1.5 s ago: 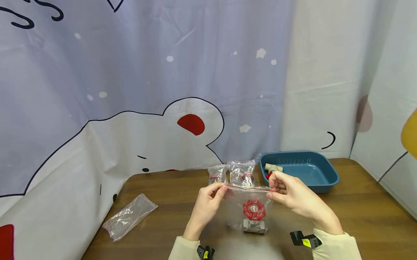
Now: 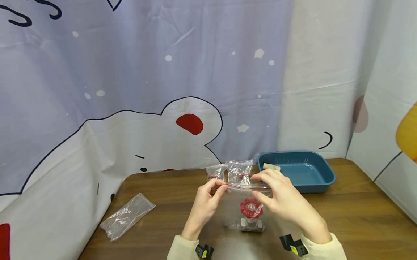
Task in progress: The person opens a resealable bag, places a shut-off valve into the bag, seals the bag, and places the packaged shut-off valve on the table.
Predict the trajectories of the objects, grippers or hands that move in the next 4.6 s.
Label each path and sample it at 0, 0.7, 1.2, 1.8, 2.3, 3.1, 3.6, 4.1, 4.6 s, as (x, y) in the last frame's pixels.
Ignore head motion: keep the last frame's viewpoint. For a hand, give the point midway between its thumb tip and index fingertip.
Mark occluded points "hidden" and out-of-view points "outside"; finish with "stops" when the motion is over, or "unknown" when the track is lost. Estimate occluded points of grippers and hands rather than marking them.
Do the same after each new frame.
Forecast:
right hand: (249, 186) (231, 190) (231, 191) (231, 190) (230, 189) (235, 192) (240, 194) stops

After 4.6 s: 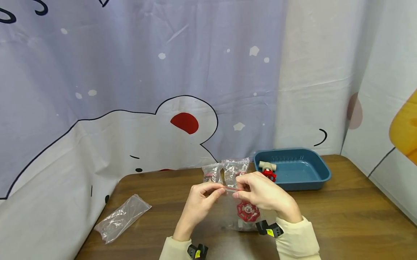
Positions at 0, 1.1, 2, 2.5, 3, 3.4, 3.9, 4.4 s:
right hand: (238, 194) (241, 196) (242, 193) (244, 191) (248, 192) (247, 191) (244, 192) (249, 192)

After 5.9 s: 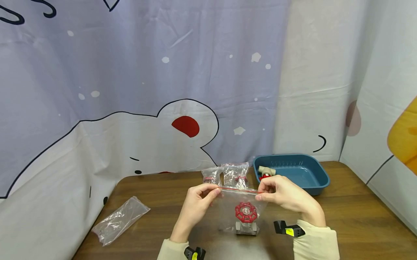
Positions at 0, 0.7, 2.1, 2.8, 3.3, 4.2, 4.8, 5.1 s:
left hand: (221, 190) (220, 189) (220, 189) (221, 189) (221, 189) (234, 198) (238, 200) (238, 200)
right hand: (256, 197) (257, 197) (262, 195) (261, 193) (257, 192) (256, 187) (255, 201) (249, 201)

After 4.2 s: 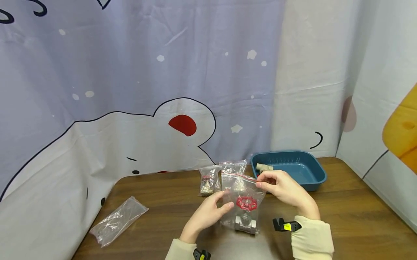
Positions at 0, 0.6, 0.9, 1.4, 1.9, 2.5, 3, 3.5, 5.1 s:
clear zip bag containing metal valve with red handwheel: (242, 204) (244, 204) (242, 204) (232, 199) (208, 185) (182, 179) (181, 185) stops
left hand: (232, 196) (236, 198) (236, 198) (226, 194) (204, 183) (180, 177) (175, 177) (174, 178) (131, 203)
right hand: (254, 184) (253, 199) (247, 198) (235, 195) (211, 182) (188, 176) (186, 180) (187, 183) (170, 200)

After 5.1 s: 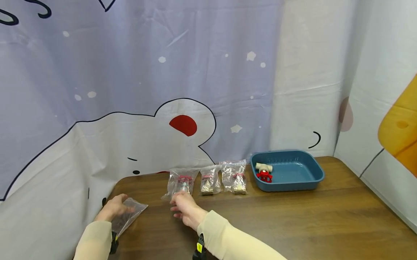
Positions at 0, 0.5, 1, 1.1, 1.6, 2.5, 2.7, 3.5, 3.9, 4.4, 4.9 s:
empty clear zip bag: (125, 218) (124, 221) (124, 225) (127, 225) (149, 227) (195, 216) (204, 205) (214, 197) (220, 199) (222, 200) (225, 205)
right hand: (172, 199) (162, 206) (163, 208) (165, 206) (172, 202) (207, 198) (215, 192) (227, 189) (232, 187) (236, 188) (235, 192)

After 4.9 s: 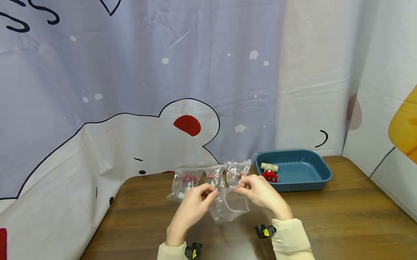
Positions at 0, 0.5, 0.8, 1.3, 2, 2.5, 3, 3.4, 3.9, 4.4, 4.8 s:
beige plastic valve with red handwheel: (270, 172) (270, 172) (270, 172) (270, 172) (270, 172) (269, 171) (269, 172) (271, 175) (272, 174) (265, 162) (258, 162)
left hand: (218, 194) (224, 202) (223, 205) (221, 202) stops
right hand: (238, 191) (237, 195) (236, 194) (244, 182) (264, 159) (264, 163) (265, 170) (267, 169) (266, 171) (264, 155) (259, 155)

